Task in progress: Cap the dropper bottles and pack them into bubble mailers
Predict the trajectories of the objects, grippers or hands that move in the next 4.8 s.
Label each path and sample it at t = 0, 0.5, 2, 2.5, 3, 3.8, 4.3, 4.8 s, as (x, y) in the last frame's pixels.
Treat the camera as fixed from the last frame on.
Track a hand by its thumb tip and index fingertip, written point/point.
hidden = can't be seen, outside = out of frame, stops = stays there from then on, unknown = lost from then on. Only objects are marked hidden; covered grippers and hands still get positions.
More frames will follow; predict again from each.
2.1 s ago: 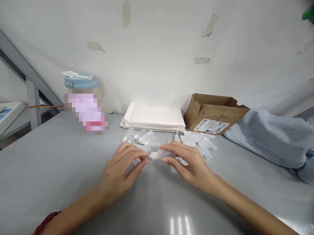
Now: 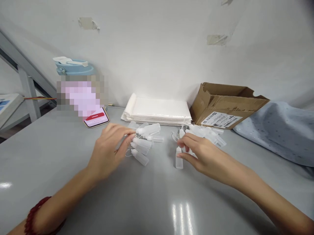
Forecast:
translucent dropper bottle with white cap: (179, 159) (178, 155) (168, 168) (168, 168) (168, 168) (168, 163) (167, 163) (165, 165)
left hand: (133, 136)/(136, 137) (136, 140)/(141, 135) (147, 155)/(151, 166) (149, 157)/(153, 167) (148, 157)/(152, 168) (148, 158)/(151, 168) (148, 160)/(152, 166) (150, 162)/(152, 171)
right hand: (179, 153)/(177, 150) (179, 161)/(176, 160) (173, 176)/(159, 167) (174, 176)/(158, 168) (174, 178)/(157, 168) (170, 168)/(156, 165) (170, 168)/(156, 163) (169, 170)/(153, 163)

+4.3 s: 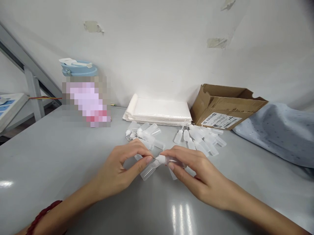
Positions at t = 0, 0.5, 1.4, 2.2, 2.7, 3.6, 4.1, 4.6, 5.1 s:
translucent dropper bottle with white cap: (168, 161) (166, 163) (166, 160) (168, 160) (168, 160) (148, 127) stops
translucent dropper bottle with white cap: (149, 170) (149, 170) (149, 170) (149, 170) (149, 170) (149, 170) (148, 173) (165, 155) (174, 147)
left hand: (150, 158)/(154, 164) (152, 160)/(154, 168) (149, 159)/(152, 163) (148, 155)/(152, 159) (149, 157)/(155, 160) (132, 131)/(134, 133) (132, 139)/(141, 129) (147, 154)/(156, 151) (147, 150)/(151, 153)
right hand: (171, 166)/(157, 161) (170, 168)/(155, 161) (171, 167)/(156, 158) (171, 165)/(156, 157) (171, 166)/(157, 159) (158, 171)/(149, 162) (152, 182)/(145, 173) (175, 165)/(166, 161) (173, 150)/(174, 145)

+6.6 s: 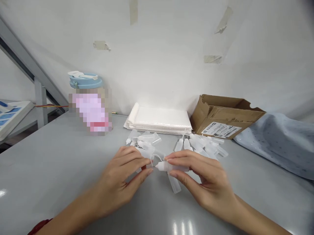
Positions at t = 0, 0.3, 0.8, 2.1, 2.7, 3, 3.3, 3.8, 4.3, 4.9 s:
translucent dropper bottle with white cap: (170, 166) (170, 169) (173, 168) (173, 168) (172, 172) (169, 167) (144, 130) (144, 132) stops
translucent dropper bottle with white cap: (174, 182) (174, 182) (174, 182) (174, 182) (174, 182) (174, 182) (174, 182) (176, 175) (189, 189) (195, 189)
left hand: (150, 167)/(157, 166) (150, 169)/(157, 171) (149, 167)/(157, 170) (151, 170)/(156, 171) (151, 169)/(158, 175) (147, 163)/(153, 167) (128, 135)/(131, 135) (133, 141)/(138, 138) (156, 178)/(166, 168) (157, 177)/(164, 181)
right hand: (175, 171)/(167, 164) (173, 171)/(166, 166) (169, 174)/(164, 165) (173, 172)/(164, 164) (171, 174)/(163, 168) (169, 170)/(164, 160) (172, 167)/(176, 165) (175, 177)/(179, 180) (186, 193)/(177, 181) (192, 194)/(183, 180)

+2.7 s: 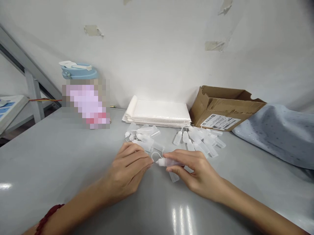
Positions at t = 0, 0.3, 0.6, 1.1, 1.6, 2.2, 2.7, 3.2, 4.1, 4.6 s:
translucent dropper bottle with white cap: (170, 163) (167, 158) (141, 123) (141, 125) stops
translucent dropper bottle with white cap: (174, 174) (174, 174) (174, 174) (173, 166) (185, 178) (190, 177) (187, 179) (183, 180) (181, 185) (180, 184)
left hand: (148, 161)/(155, 166) (145, 155)/(150, 159) (125, 128)/(129, 128) (130, 134)/(135, 131) (154, 169)/(164, 159) (155, 168)/(162, 171) (157, 167)/(160, 174) (159, 166)/(158, 177) (161, 171)/(159, 183) (161, 171)/(160, 180)
right hand: (169, 165)/(161, 160) (166, 162)/(162, 152) (170, 158)/(174, 156) (173, 168)/(176, 170) (183, 182)/(174, 171) (188, 182)/(180, 170) (186, 183)/(178, 172) (184, 187)/(175, 176) (182, 192)/(173, 176) (181, 193)/(172, 176)

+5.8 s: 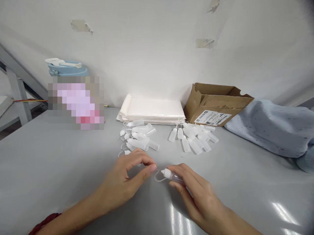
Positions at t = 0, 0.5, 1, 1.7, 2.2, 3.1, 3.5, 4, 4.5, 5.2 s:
translucent dropper bottle with white cap: (173, 176) (170, 180) (140, 124) stops
translucent dropper bottle with white cap: (173, 134) (173, 134) (173, 134) (173, 134) (170, 135) (180, 177) (179, 185) stops
left hand: (154, 164)/(154, 173) (154, 171)/(156, 183) (122, 127)/(124, 122) (136, 147)/(143, 144) (136, 145)/(142, 141) (145, 159)/(153, 153) (149, 168)/(156, 167) (159, 176)/(162, 184) (158, 176)/(159, 180) (157, 176)/(158, 178)
right hand: (175, 183)/(166, 171) (174, 187)/(163, 175) (175, 181)/(169, 160) (176, 131)/(176, 131) (166, 137)/(168, 131) (176, 179)/(178, 177) (176, 187)/(178, 183) (177, 189)/(178, 186) (178, 193)/(178, 188) (178, 194)/(177, 189)

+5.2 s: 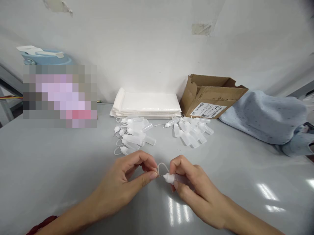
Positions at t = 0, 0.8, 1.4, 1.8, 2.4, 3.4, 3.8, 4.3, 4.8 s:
translucent dropper bottle with white cap: (176, 179) (178, 179) (172, 162) (171, 165) (171, 159) (135, 122) (134, 119) stops
left hand: (154, 170)/(155, 172) (154, 170)/(158, 169) (149, 161)/(149, 170) (149, 165)/(150, 174) (151, 164)/(153, 164) (118, 126)/(121, 127) (117, 126)/(120, 121) (130, 140)/(136, 138) (128, 137)/(135, 135)
right hand: (176, 186)/(174, 181) (177, 190)/(173, 180) (177, 164)/(171, 159) (176, 167)/(170, 165) (173, 161)/(168, 159) (175, 157)/(173, 144) (175, 156)/(171, 145) (170, 122)/(170, 122) (165, 124)/(163, 119)

